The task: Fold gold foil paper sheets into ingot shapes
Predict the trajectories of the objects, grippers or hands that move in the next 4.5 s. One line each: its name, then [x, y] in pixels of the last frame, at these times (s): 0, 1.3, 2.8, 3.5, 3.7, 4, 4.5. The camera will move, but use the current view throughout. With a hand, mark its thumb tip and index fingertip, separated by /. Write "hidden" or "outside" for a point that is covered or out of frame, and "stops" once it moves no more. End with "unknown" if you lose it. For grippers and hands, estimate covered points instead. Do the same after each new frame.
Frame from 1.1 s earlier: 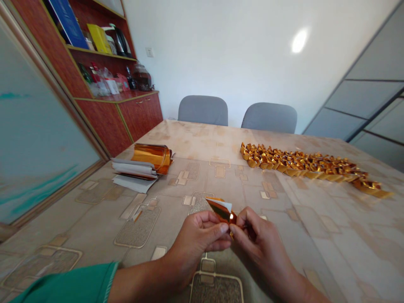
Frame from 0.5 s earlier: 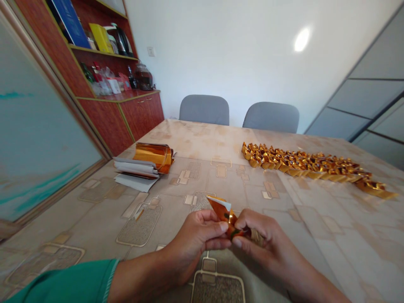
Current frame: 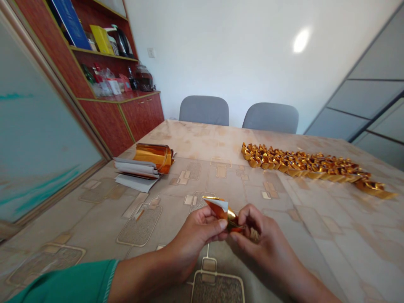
folded gold foil ingot: [225, 214] [225, 211] [219, 202] [231, 225] [232, 221] [231, 221] [231, 215]
left hand: [232, 223]/[231, 219] [231, 217]/[230, 214] [219, 201]/[217, 206] [230, 217]/[220, 215] [231, 218]/[221, 217] [230, 216]/[219, 216] [236, 223]/[227, 225]
right hand: [232, 235]/[240, 233] [233, 229]/[236, 231] [249, 206]/[241, 209] [236, 237]/[231, 234] [236, 237]/[234, 236] [237, 242]/[232, 236] [238, 218]/[243, 231]

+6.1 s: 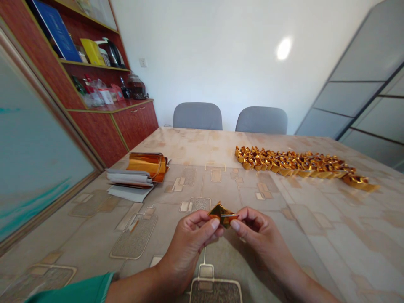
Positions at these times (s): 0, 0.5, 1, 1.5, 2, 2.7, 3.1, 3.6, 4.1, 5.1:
folded gold foil ingot: [223, 215] [223, 216] [222, 216] [226, 226] [232, 252] [227, 223] [230, 237] [234, 256] [225, 220] [226, 217]
left hand: [223, 221]/[215, 224] [224, 221]/[217, 222] [222, 220]/[215, 222] [220, 229]/[224, 228] [228, 254]/[236, 251] [231, 228]/[224, 232] [234, 234]/[223, 241] [241, 247]/[227, 251] [224, 221]/[218, 226] [221, 218]/[215, 220]
right hand: [232, 222]/[235, 227] [233, 224]/[234, 227] [234, 222]/[236, 229] [236, 231]/[238, 229] [238, 240]/[238, 236] [229, 229]/[233, 238] [231, 225]/[235, 236] [223, 233]/[231, 244] [223, 234]/[224, 237] [228, 228]/[229, 240]

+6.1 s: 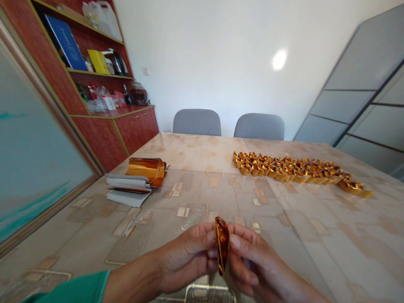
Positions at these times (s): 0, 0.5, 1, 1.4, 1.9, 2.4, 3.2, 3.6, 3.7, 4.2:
folded gold foil ingot: [222, 244] [222, 243] [222, 235] [225, 219] [219, 227] [222, 229] stops
left hand: [221, 233]/[227, 242] [227, 234]/[235, 238] [222, 231]/[225, 224] [222, 230]/[222, 232] [220, 228]/[219, 234] [224, 236]/[221, 248] [222, 227]/[226, 240] [224, 237]/[231, 245] [224, 237]/[231, 245] [222, 227]/[224, 235]
right hand: [232, 235]/[224, 248] [229, 237]/[228, 247] [226, 245]/[231, 240] [233, 226]/[238, 245] [227, 238]/[223, 226] [229, 227]/[232, 237] [229, 228]/[233, 239] [231, 224]/[233, 235] [229, 226]/[233, 239] [231, 227]/[228, 224]

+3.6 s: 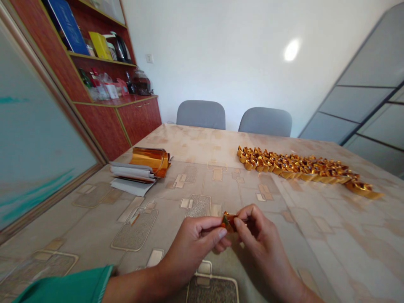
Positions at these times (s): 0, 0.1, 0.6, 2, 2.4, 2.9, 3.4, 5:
folded gold foil ingot: [229, 221] [229, 222] [227, 222] [228, 219] [229, 218] [228, 217] [228, 217] [234, 247]
left hand: [228, 230]/[234, 238] [228, 230]/[234, 238] [226, 220]/[228, 228] [224, 217]/[222, 214] [224, 218]/[216, 219] [225, 219]/[215, 222] [225, 220]/[219, 221] [231, 244]/[224, 240]
right hand: [235, 218]/[237, 229] [233, 220]/[237, 232] [236, 221]/[232, 218] [229, 230]/[235, 237] [226, 231]/[234, 238] [224, 230]/[230, 238] [223, 230]/[231, 237] [239, 231]/[233, 243]

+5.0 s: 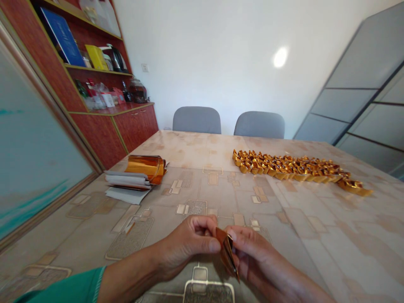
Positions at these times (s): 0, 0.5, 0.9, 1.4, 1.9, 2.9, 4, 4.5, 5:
folded gold foil ingot: [227, 251] [227, 250] [229, 250] [225, 241] [220, 240] [221, 240] [222, 237] [225, 230] [220, 221]
left hand: [223, 247]/[218, 244] [227, 251]/[226, 246] unknown
right hand: [232, 234]/[227, 247] [236, 232]/[241, 258] [235, 234]/[233, 244] [233, 231]/[236, 243] [228, 232]/[231, 244] [228, 231]/[231, 245] [230, 228]/[233, 241] [232, 220]/[240, 239] [221, 240]/[217, 227]

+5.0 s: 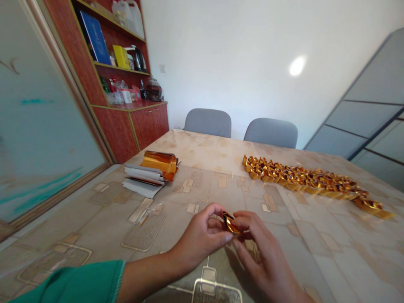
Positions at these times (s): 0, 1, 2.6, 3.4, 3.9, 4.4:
folded gold foil ingot: [232, 225] [269, 204] [366, 204] hidden hidden hidden
gold foil sheet with gray back: hidden hidden hidden hidden [148, 171] [177, 166]
left hand: [236, 237]/[228, 219] [222, 230]/[228, 217] [222, 224]/[228, 227] [163, 164]/[166, 170] [146, 167]/[148, 170] [163, 155]/[170, 155]
right hand: [233, 243]/[229, 229] [275, 209]/[268, 204] [364, 205]/[361, 203] [241, 225]/[237, 227] [243, 225]/[239, 229] [246, 219]/[242, 215]

